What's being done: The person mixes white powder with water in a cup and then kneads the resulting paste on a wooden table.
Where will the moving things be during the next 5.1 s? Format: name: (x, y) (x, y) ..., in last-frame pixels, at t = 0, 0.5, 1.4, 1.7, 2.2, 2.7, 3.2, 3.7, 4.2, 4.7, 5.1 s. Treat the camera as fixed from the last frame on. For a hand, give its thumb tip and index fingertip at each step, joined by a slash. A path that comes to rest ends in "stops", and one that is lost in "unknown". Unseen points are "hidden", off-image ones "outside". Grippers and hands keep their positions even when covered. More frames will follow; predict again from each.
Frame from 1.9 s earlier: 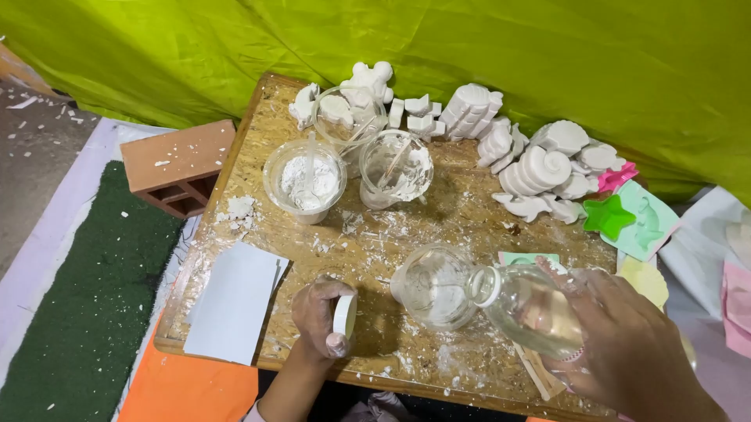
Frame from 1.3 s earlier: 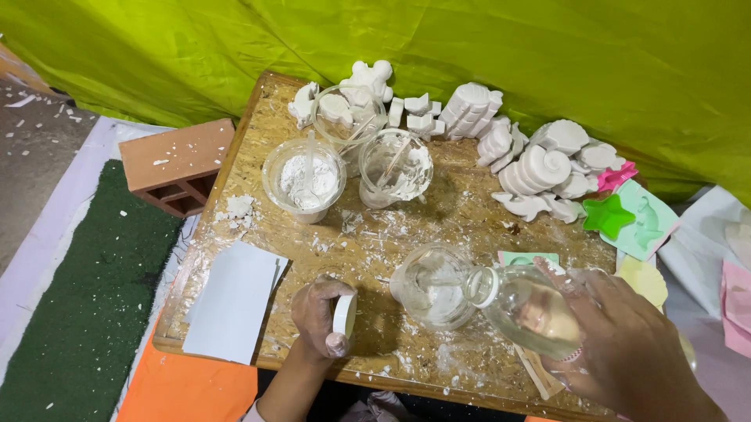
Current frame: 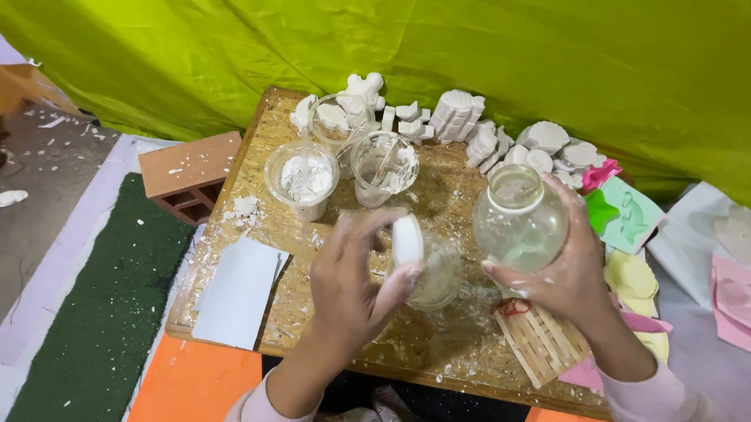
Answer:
clear plastic water bottle: (521, 229) (480, 189) (479, 191) (473, 190) (475, 192) (475, 182) stops
white bottle cap: (407, 244) (504, 128) (522, 133) (528, 141) (516, 134) stops
clear plastic mixing cup: (429, 273) (429, 273) (429, 273) (429, 273) (429, 273) (429, 273) (424, 285) (426, 297) stops
left hand: (407, 260)/(396, 215) (502, 154)/(517, 109) (519, 162)/(528, 130) (519, 161)/(546, 136) (507, 155)/(522, 105) (385, 317)/(335, 279) (441, 323)/(428, 257) (426, 317)/(422, 264) (424, 310)/(426, 267) (425, 305)/(427, 269) (418, 308)/(426, 264)
right hand: (488, 275)/(545, 182) (448, 215)/(512, 141) (446, 217)/(504, 150) (443, 215)/(504, 146) (447, 215)/(509, 148) (544, 259)/(531, 259) (429, 255)/(432, 264) (477, 321)/(470, 324) (472, 317)/(459, 316) (470, 315)/(458, 315) (475, 313)/(466, 311)

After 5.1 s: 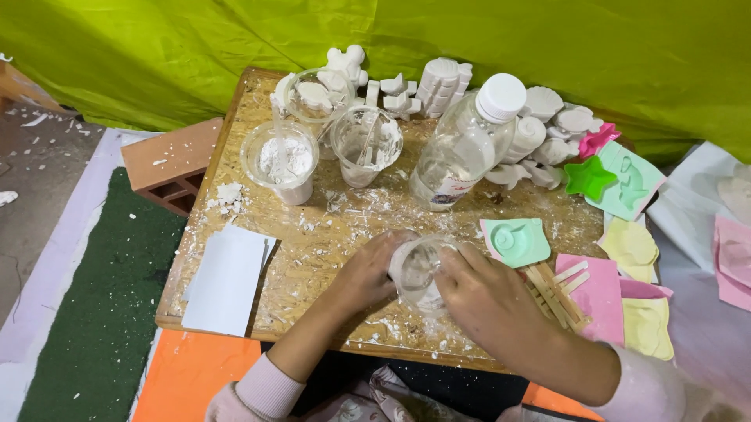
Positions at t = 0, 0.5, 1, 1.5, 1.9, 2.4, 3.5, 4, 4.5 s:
right hand: (465, 284)/(455, 282) (467, 284)/(456, 282) (464, 281)/(456, 276) (467, 278)/(452, 272) (448, 260)/(447, 272) (443, 268)/(441, 271) (463, 264)/(454, 284) (457, 300)/(440, 291) (449, 281)/(430, 272)

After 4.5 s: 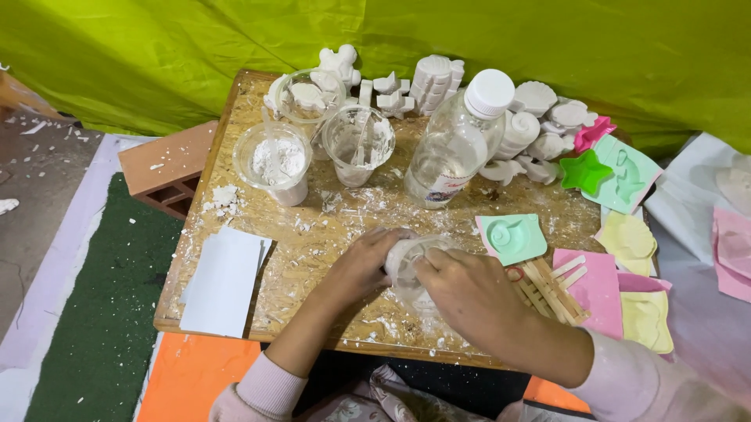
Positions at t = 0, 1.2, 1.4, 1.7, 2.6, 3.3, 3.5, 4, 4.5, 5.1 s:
right hand: (444, 278)/(424, 269) (443, 273)/(429, 275) (455, 284)/(446, 292) (471, 274)/(448, 276) (454, 291)/(439, 296) (455, 275)/(443, 270) (449, 275)/(427, 275) (461, 272)/(444, 267) (468, 274)/(452, 274) (461, 269)/(441, 272)

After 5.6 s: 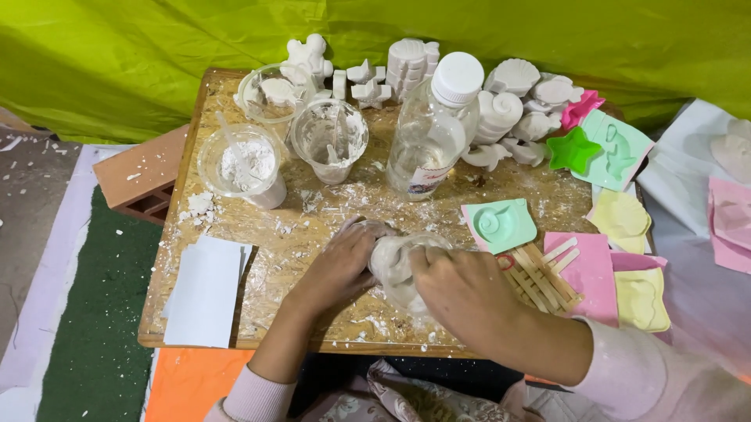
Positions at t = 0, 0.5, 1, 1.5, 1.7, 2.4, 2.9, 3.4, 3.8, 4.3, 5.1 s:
right hand: (447, 262)/(430, 260) (452, 271)/(428, 268) (435, 278)/(422, 277) (449, 286)/(406, 267) (444, 263)/(427, 253) (419, 262)/(413, 266) (426, 259)/(423, 274) (457, 266)/(430, 279) (443, 277)/(440, 295) (442, 276)/(444, 290) (445, 296)/(445, 302)

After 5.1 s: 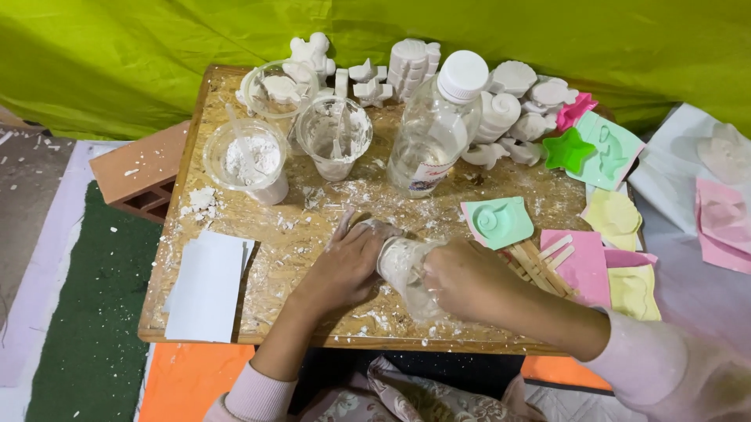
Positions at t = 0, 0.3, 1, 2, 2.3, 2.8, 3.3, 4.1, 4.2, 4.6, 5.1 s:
right hand: (447, 290)/(447, 296) (440, 267)/(445, 281) (426, 278)/(434, 302) (430, 274)/(441, 292) (436, 270)/(441, 286) (430, 264)/(433, 273) (424, 268)/(415, 276) (436, 260)/(438, 266) (426, 262)/(423, 266) (438, 270)/(439, 278) (438, 269)/(445, 284)

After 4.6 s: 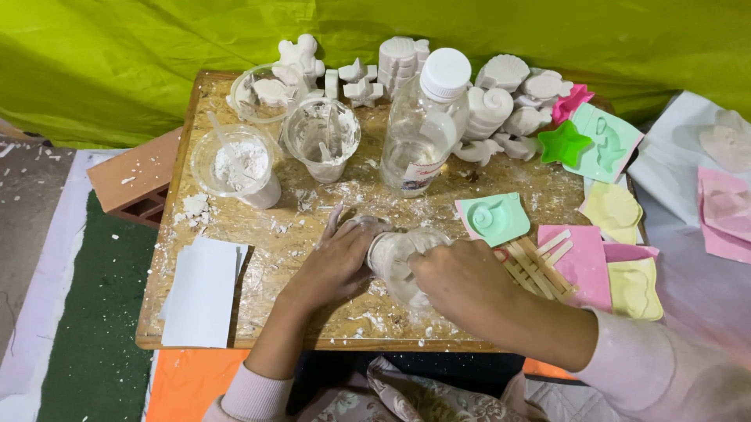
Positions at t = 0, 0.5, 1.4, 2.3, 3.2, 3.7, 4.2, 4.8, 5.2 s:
right hand: (430, 269)/(432, 277) (431, 268)/(438, 283) (406, 273)/(411, 288) (430, 254)/(429, 262) (419, 253)/(419, 261) (422, 264)/(419, 275) (423, 255)/(418, 261) (426, 276)/(403, 273) (411, 257)/(406, 264)

